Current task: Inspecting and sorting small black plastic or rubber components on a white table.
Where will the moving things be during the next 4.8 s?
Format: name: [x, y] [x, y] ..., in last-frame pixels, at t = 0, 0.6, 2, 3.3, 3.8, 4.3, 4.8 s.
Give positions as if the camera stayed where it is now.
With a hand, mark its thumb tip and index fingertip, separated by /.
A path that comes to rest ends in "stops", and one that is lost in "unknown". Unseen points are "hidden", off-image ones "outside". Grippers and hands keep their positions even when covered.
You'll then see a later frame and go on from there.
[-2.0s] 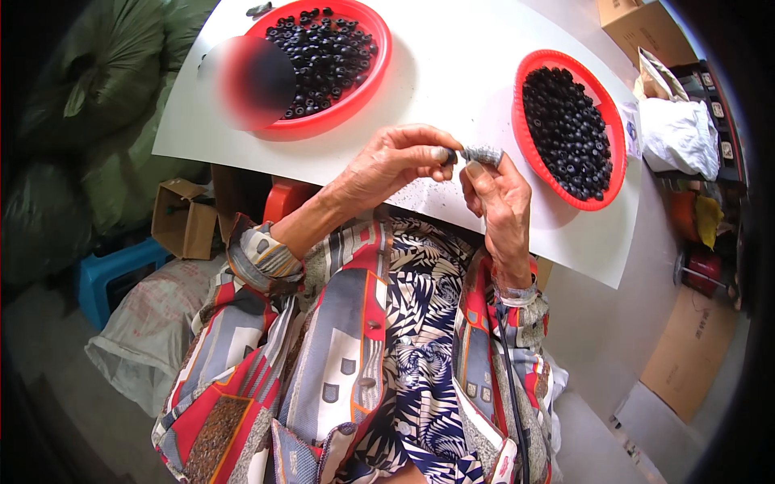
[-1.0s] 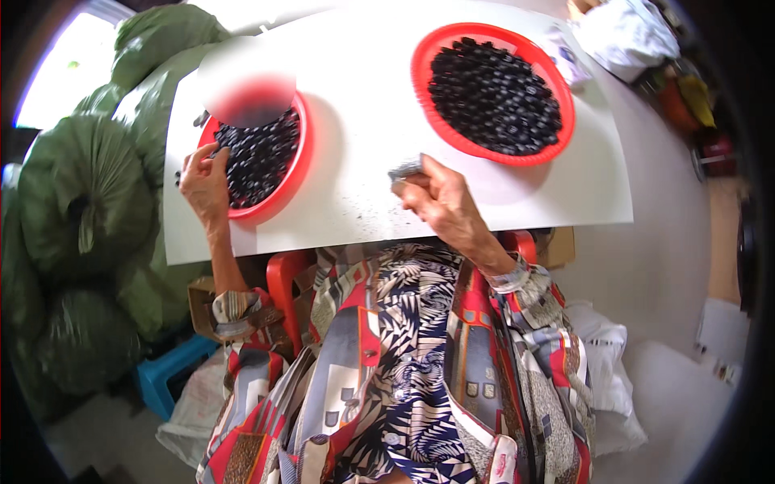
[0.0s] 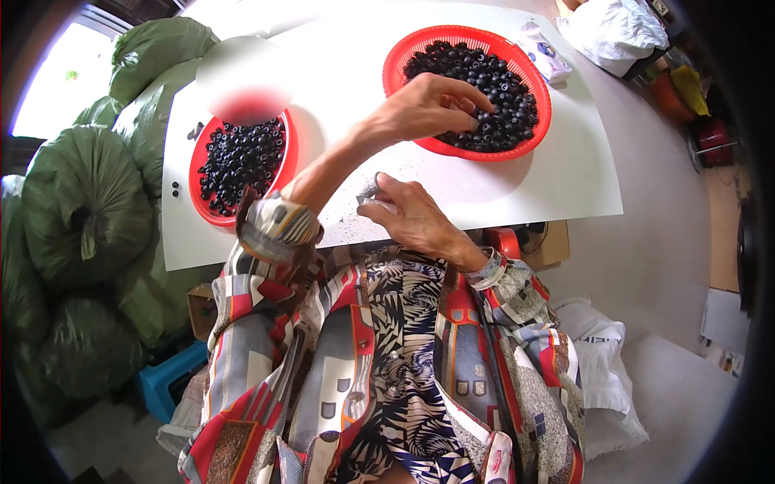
small metal trimming blade: [363, 201] [382, 180] [381, 180] [362, 195] [362, 198] [363, 189] [381, 175]
small black ring component: [483, 117] [355, 185] [350, 187] [356, 191] [356, 194] [355, 195] [351, 189]
left hand: [463, 129]/[472, 120] [339, 185]/[355, 173] [340, 189]/[351, 181] [348, 195]/[354, 180] [348, 196]/[354, 183] [349, 200]/[355, 188] [342, 191]/[353, 178]
right hand: [366, 208]/[379, 199] [381, 186]/[392, 188] [381, 186]/[384, 176] [365, 205]/[382, 192] [364, 207]/[378, 193] [364, 198]/[365, 181] [382, 182]/[381, 170]

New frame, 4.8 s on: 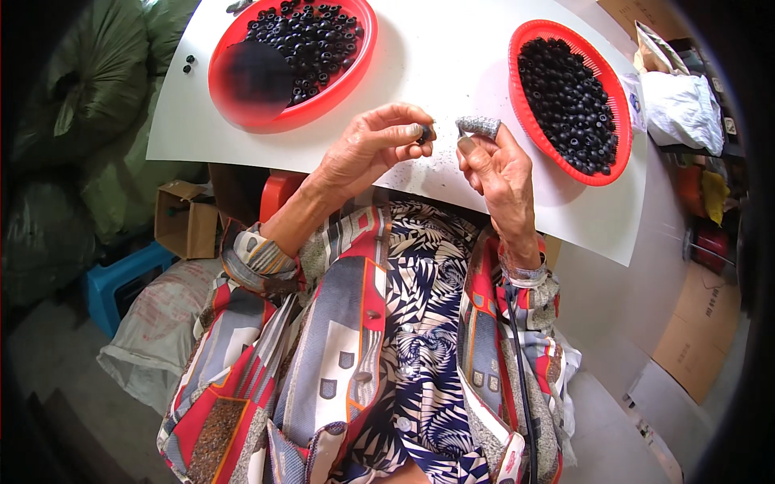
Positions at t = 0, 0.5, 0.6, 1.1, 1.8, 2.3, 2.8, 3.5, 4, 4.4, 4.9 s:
small metal trimming blade: [463, 133] [446, 143] [440, 147] [441, 145] [438, 149] [450, 142] [454, 140] [433, 155] [435, 151] [446, 147] [458, 144]
right hand: [464, 141]/[462, 127] [449, 155]/[451, 146] [442, 157]/[449, 151] [440, 158]/[446, 138] [438, 161]/[454, 150] [452, 153]/[464, 152] [454, 151]/[458, 140] [435, 170]/[456, 156] [438, 165]/[454, 154] [450, 159]/[458, 152] [461, 157]/[463, 138]

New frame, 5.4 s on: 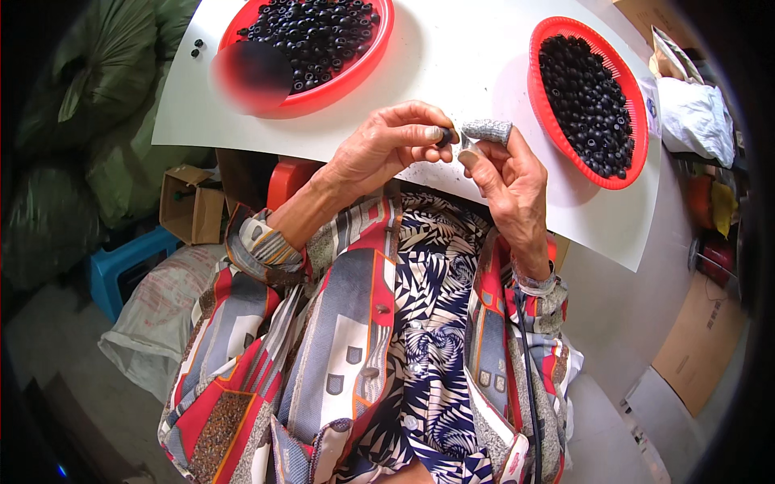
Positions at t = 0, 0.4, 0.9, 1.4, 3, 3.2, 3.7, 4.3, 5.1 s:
small metal trimming blade: [465, 143] [455, 150] [453, 148] [452, 148] [487, 143] [484, 152] [434, 164] [443, 157] [457, 148]
small black ring component: [444, 137] [447, 137] [445, 139] [445, 138] [413, 106] hidden hidden hidden hidden
left hand: [433, 133]/[446, 127] [434, 136]/[446, 125] [432, 133]/[444, 124] [433, 132]/[444, 125] [398, 106]/[411, 102] [300, 35]/[299, 30] [534, 85]/[538, 79] [548, 116]/[560, 123] [453, 126]/[464, 114]
right hand: [470, 157]/[473, 143] [459, 164]/[472, 148] [456, 163]/[473, 150] [453, 162]/[470, 150] [486, 151]/[483, 141] [483, 156]/[485, 154] [430, 172]/[450, 167] [437, 164]/[459, 160] [452, 157]/[469, 158]

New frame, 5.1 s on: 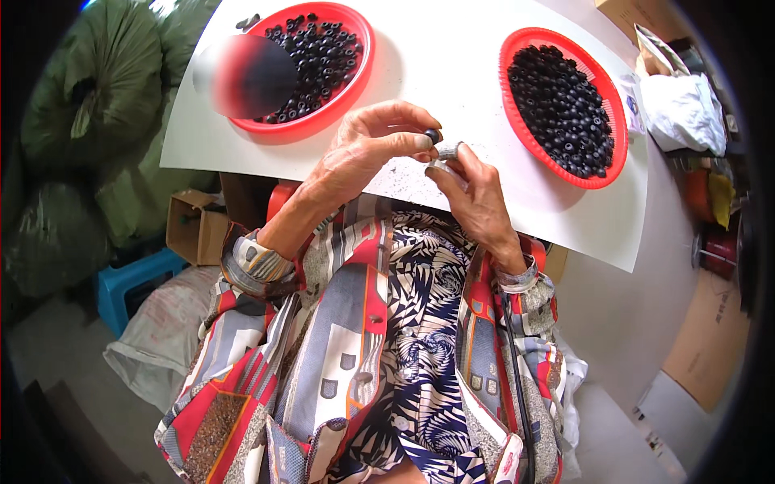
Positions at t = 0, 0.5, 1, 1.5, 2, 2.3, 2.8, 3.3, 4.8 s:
small metal trimming blade: [437, 163] [442, 160] [460, 153] [436, 157] [430, 156] [428, 156] [426, 156] [425, 160] [453, 149]
small black ring component: [432, 137] [426, 148] [423, 143] [425, 144] [425, 148] [423, 150] [422, 150] [420, 155] hidden
left hand: [426, 142]/[436, 130] [422, 153]/[435, 146] [418, 147]/[425, 137] [413, 149]/[423, 135] [415, 150]/[425, 137] [411, 148]/[423, 137] [411, 148]/[419, 140] [407, 149]/[415, 142] [280, 88]/[280, 80]
right hand: [433, 172]/[450, 172] [439, 164]/[453, 168] [459, 163]/[463, 148] [434, 170]/[448, 150] [432, 169]/[451, 160] [428, 169]/[446, 159] [428, 168]/[443, 156] [431, 168]/[432, 155] [453, 154]/[453, 154]

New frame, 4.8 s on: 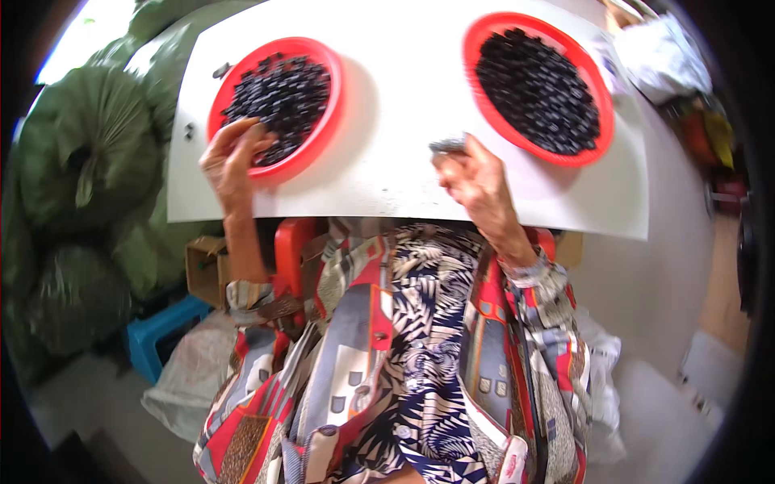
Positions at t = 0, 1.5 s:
small metal trimming blade: [438, 156] [421, 163]
left hand: [256, 127]/[254, 119] [529, 121]/[538, 107]
right hand: [439, 162]/[440, 161] [422, 171]/[441, 165]

